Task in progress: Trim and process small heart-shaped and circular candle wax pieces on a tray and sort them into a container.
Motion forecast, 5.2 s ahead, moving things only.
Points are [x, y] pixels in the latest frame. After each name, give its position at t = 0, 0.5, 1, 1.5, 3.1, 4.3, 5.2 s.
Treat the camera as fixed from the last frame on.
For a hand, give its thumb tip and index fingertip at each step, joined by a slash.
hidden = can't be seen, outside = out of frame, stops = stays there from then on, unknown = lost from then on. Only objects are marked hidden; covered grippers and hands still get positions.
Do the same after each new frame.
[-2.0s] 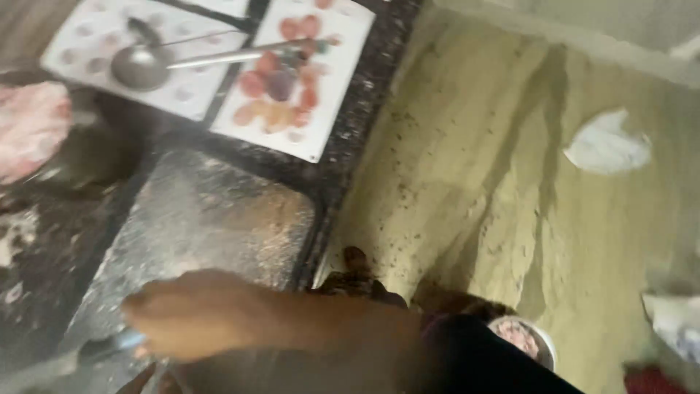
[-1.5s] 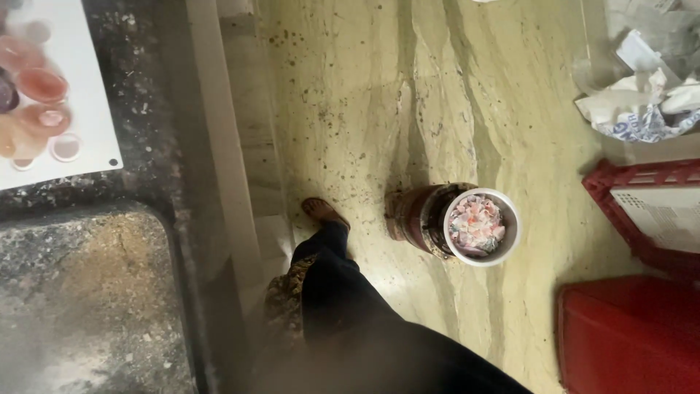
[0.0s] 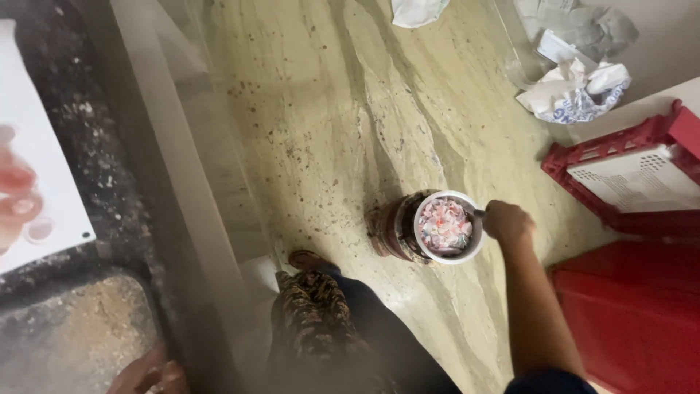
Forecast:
small knife with blue handle: [478, 214] [472, 222] [468, 244] [457, 242] [283, 214] outside outside
left hand: [171, 356]/[152, 349] [245, 261]/[239, 237] [266, 250]/[262, 235] [268, 252]/[264, 234] [144, 336]/[122, 307] outside outside
right hand: [482, 215]/[489, 215] [475, 229]/[472, 222] [473, 247]/[471, 244] [459, 246]/[459, 245] [309, 237]/[294, 213] outside outside

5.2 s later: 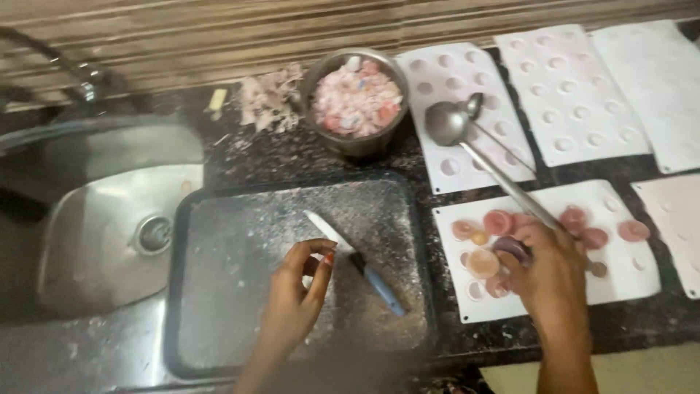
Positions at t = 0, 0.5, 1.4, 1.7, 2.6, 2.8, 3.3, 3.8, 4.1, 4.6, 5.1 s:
small knife with blue handle: [357, 262] [357, 262] [337, 276] [335, 269] [332, 267] [332, 260] [355, 250] [286, 199] [282, 196] [316, 202] [367, 249]
round purple wax piece: [511, 251] [317, 261] [311, 252] [311, 253] [306, 254] [305, 255] [310, 251] stops
left hand: [327, 260]/[331, 249] [241, 299]/[244, 285] [300, 271]/[284, 246] [297, 268]/[282, 245] [296, 272]/[281, 249] [295, 274]/[280, 249] [292, 280]/[283, 242] stops
right hand: [501, 258]/[517, 241] [310, 278]/[305, 258] [328, 278]/[336, 266] [326, 276]/[335, 269] [325, 274]/[330, 271] [327, 273]/[332, 277] [326, 253]/[310, 246] [290, 236]/[293, 226] [284, 237]/[286, 228] [303, 233]/[313, 227] [345, 261]/[328, 255]

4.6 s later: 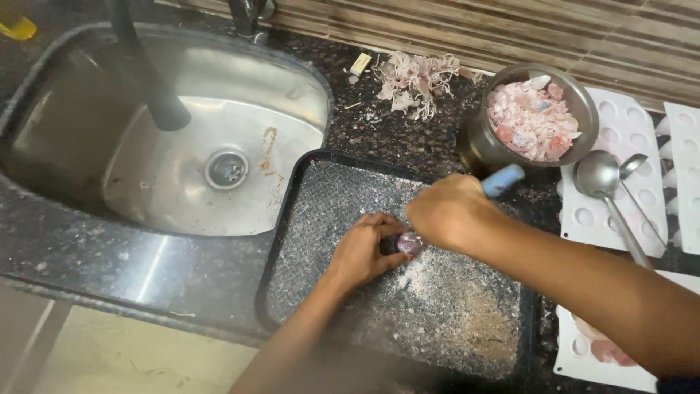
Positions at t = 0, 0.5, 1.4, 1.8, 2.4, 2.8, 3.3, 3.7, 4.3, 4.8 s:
small knife with blue handle: [457, 205] [479, 265] [472, 294] [473, 294] [477, 276] [467, 278] [467, 276] [480, 290] [516, 280] [468, 195]
round purple wax piece: [408, 243] [405, 245] [408, 247] [414, 242] [414, 240] [417, 240] [420, 242] stops
left hand: [407, 263]/[402, 230] [403, 265]/[402, 233] [405, 257]/[406, 233] [421, 251]/[416, 240] [418, 243]/[417, 237] [418, 244]/[417, 237] [428, 248]/[430, 243] [430, 253]/[431, 247] [423, 254]/[422, 246] [425, 254]/[420, 242]
right hand: [437, 231]/[444, 228] [453, 269]/[433, 256] [458, 286]/[451, 263] [457, 280]/[451, 255] [459, 264]/[441, 238] [460, 269]/[442, 239] [453, 267]/[447, 235] [470, 286]/[470, 240] [473, 263]/[466, 258] [459, 224]/[464, 225]

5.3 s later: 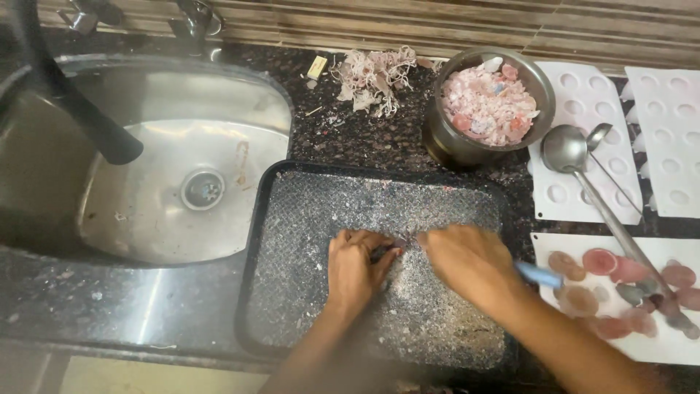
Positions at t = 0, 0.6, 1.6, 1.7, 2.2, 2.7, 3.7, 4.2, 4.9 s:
small knife with blue handle: [477, 258] [482, 277] [434, 219] [432, 217] [456, 203] [471, 275] [433, 204] [476, 252] [470, 245]
left hand: [398, 252]/[390, 242] [396, 252]/[388, 242] [389, 251]/[385, 244] [392, 253]/[390, 246] [390, 248]/[388, 243] [388, 250]/[383, 244] [395, 249]/[388, 240] [384, 249]/[385, 240] [383, 247]/[384, 234]
right hand: [435, 246]/[432, 248] [441, 259]/[429, 257] [408, 241]/[412, 235] [408, 240]/[410, 232] [426, 235]/[417, 233] [440, 260]/[423, 252] [410, 237]/[414, 228] [432, 251]/[422, 244] [423, 241]/[428, 248]

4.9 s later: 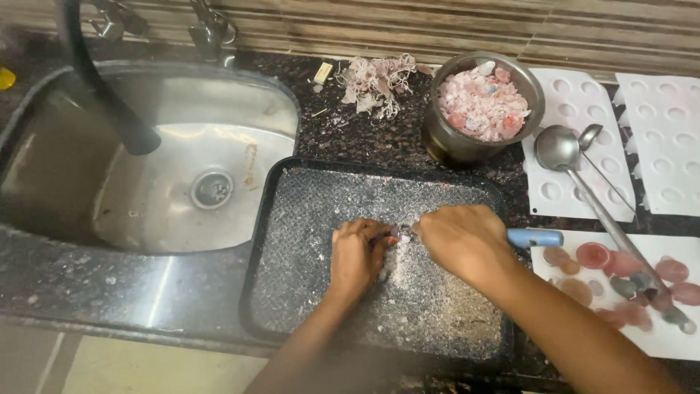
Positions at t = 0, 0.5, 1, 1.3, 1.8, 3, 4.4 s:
small knife with blue handle: [475, 235] [442, 214] [450, 197] [480, 273] [455, 266] [471, 272] [434, 273]
right hand: [429, 232]/[434, 239] [415, 235]/[420, 232] [423, 223]/[422, 222] [436, 246]/[430, 237] [423, 247]/[415, 238] [440, 250]/[441, 242] [408, 257]/[411, 255]

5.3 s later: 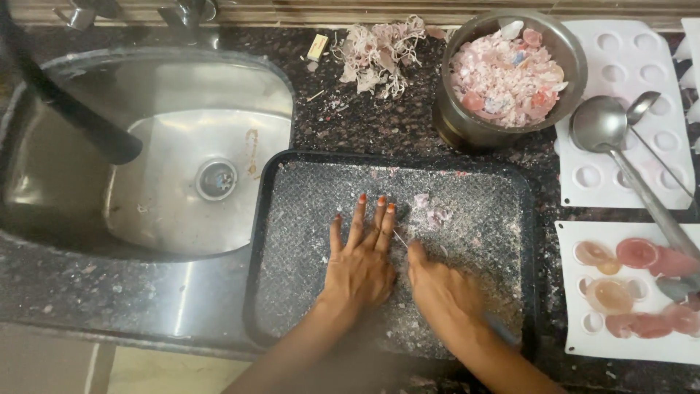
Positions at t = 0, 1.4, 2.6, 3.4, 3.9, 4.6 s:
small knife with blue handle: [446, 280] [450, 281] [460, 284] [453, 281] [459, 289] [470, 298]
left hand: [387, 264]/[386, 208] [397, 256]/[382, 239] [389, 264]/[393, 219] [398, 263]/[380, 217] [401, 269]/[373, 234] [376, 268]/[374, 237]
right hand: [414, 264]/[422, 256] [429, 267]/[431, 275] [425, 270]/[423, 259] [431, 258]/[431, 250] [432, 280]/[424, 259] [434, 282]/[432, 268]

